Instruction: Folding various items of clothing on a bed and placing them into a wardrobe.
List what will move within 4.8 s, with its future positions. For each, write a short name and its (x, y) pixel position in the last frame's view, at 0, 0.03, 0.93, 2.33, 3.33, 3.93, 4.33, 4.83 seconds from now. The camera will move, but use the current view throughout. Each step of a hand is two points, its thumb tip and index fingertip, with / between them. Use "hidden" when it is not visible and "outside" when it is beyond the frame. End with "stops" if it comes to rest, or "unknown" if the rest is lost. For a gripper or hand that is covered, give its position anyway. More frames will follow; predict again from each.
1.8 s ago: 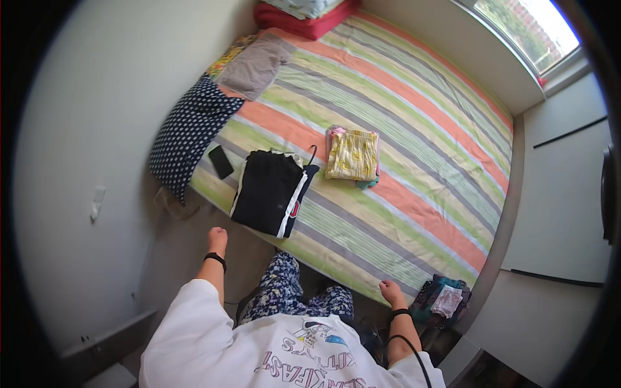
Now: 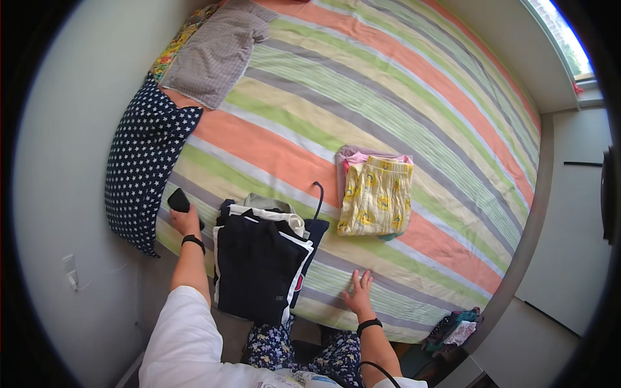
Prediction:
left hand: (191, 203)/(170, 208) (192, 202)/(171, 207) (295, 327)/(296, 319) (314, 360)/(313, 357) (381, 372)/(374, 367) (435, 329)/(431, 321) (425, 300)/(420, 289) (422, 288)/(416, 276)
right hand: (342, 294)/(356, 270) (342, 294)/(356, 270) (401, 326)/(402, 319) (531, 384)/outside (529, 384)/outside unknown

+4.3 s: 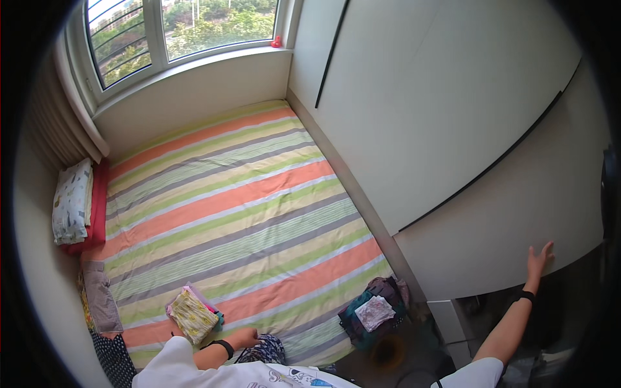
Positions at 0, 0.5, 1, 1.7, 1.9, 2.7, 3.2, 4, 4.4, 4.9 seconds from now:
grey wardrobe door with long black handle: (475, 87) (475, 87) (475, 87) (475, 87) (475, 87) (475, 87) (475, 87) (475, 87) (475, 87) (473, 112)
left hand: (261, 343)/(256, 339) (252, 339)/(247, 335) (250, 333)/(247, 329) (249, 327)/(247, 324) (250, 330)/(247, 327) (242, 328)/(240, 327) (252, 331)/(249, 328) (333, 254)/(335, 246) (470, 187)/(466, 174) (466, 185)/(460, 180)

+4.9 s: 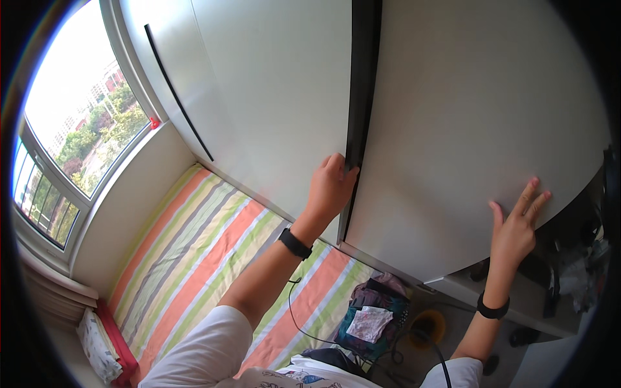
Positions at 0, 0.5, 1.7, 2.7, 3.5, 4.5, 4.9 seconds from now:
grey wardrobe door with long black handle: (283, 82) (182, 123) (169, 151) (161, 136) (169, 144) (157, 145) (158, 148)
plain grey wardrobe door: (466, 131) (466, 131) (480, 122) outside outside (511, 374) (515, 387)
left hand: (353, 172)/(339, 172) (257, 239)/(244, 224) (149, 208)/(146, 201) (155, 205)/(151, 198) stops
right hand: (500, 201)/(537, 177) (504, 200)/(535, 177) (376, 160)/(368, 127) (361, 307)/(356, 301) outside outside outside

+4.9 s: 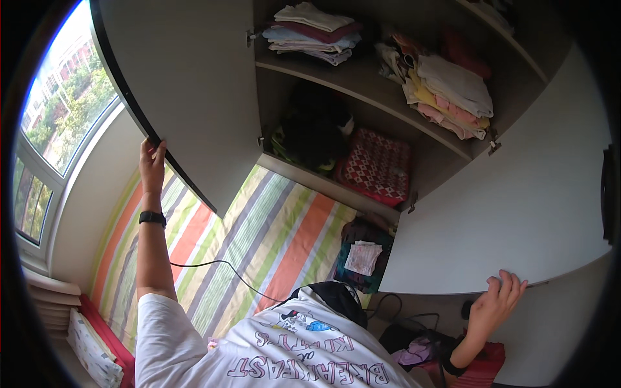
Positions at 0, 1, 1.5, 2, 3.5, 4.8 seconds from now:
grey wardrobe door with long black handle: (189, 78) (233, 116) stops
left hand: (161, 144)/(156, 137) (231, 342)/(227, 345) (231, 352)/(236, 354) (255, 355)/(260, 357) outside outside
right hand: (494, 291)/(494, 281) (309, 225)/(303, 218) (264, 243)/(259, 236) (252, 202)/(244, 200) (270, 371)/(270, 369) (264, 380)/(269, 384)

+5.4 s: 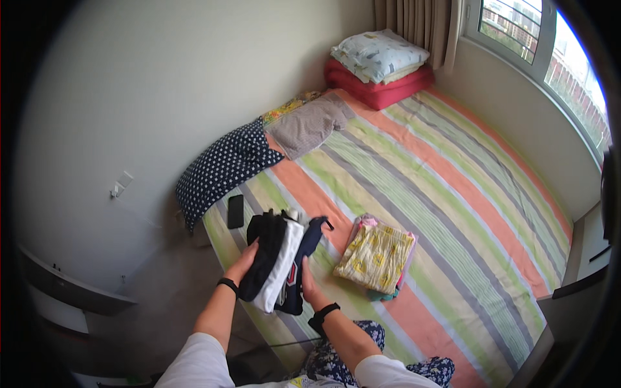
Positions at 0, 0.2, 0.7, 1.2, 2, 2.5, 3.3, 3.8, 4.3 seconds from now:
stack of folded black, white and navy clothes: (278, 260) (273, 254) (387, 266) (489, 271) hidden hidden hidden hidden hidden
left hand: (257, 241)/(265, 241) (257, 259)/(275, 266) (314, 294)/(329, 294) (406, 280)/(414, 285) (565, 257)/(560, 267) unknown
right hand: (306, 255)/(294, 259) (290, 251)/(292, 243) (383, 293)/(380, 266) (561, 280)/(573, 233) unknown

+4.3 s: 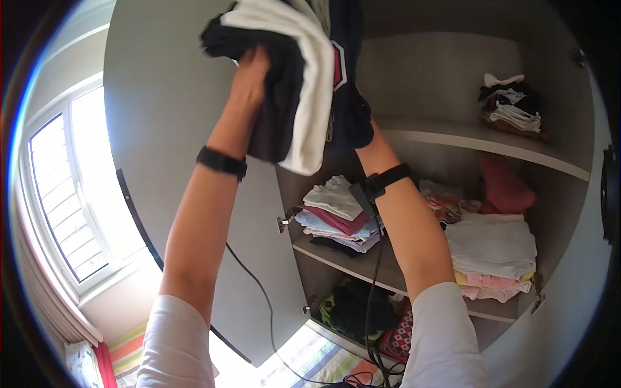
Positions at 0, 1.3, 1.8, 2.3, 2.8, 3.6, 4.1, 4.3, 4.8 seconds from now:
stack of folded black, white and navy clothes: (296, 78) (339, 102) (331, 93) (336, 93) (321, 96) (326, 96) (326, 96) (327, 96) (333, 96)
left hand: (265, 50)/(266, 42) (344, 62)/(345, 57) (349, 64)/(354, 32) (303, 124)/(325, 63) (311, 125)/(324, 70) (329, 142)/(324, 122) (329, 138)/(329, 126) stops
right hand: (345, 82)/(324, 71) (316, 140)/(327, 139) (332, 107)/(324, 111) (333, 106)/(325, 111) (319, 128)/(297, 82) (337, 116)/(317, 87) (349, 112)/(330, 90) (355, 111)/(332, 85) (351, 104)/(346, 92)

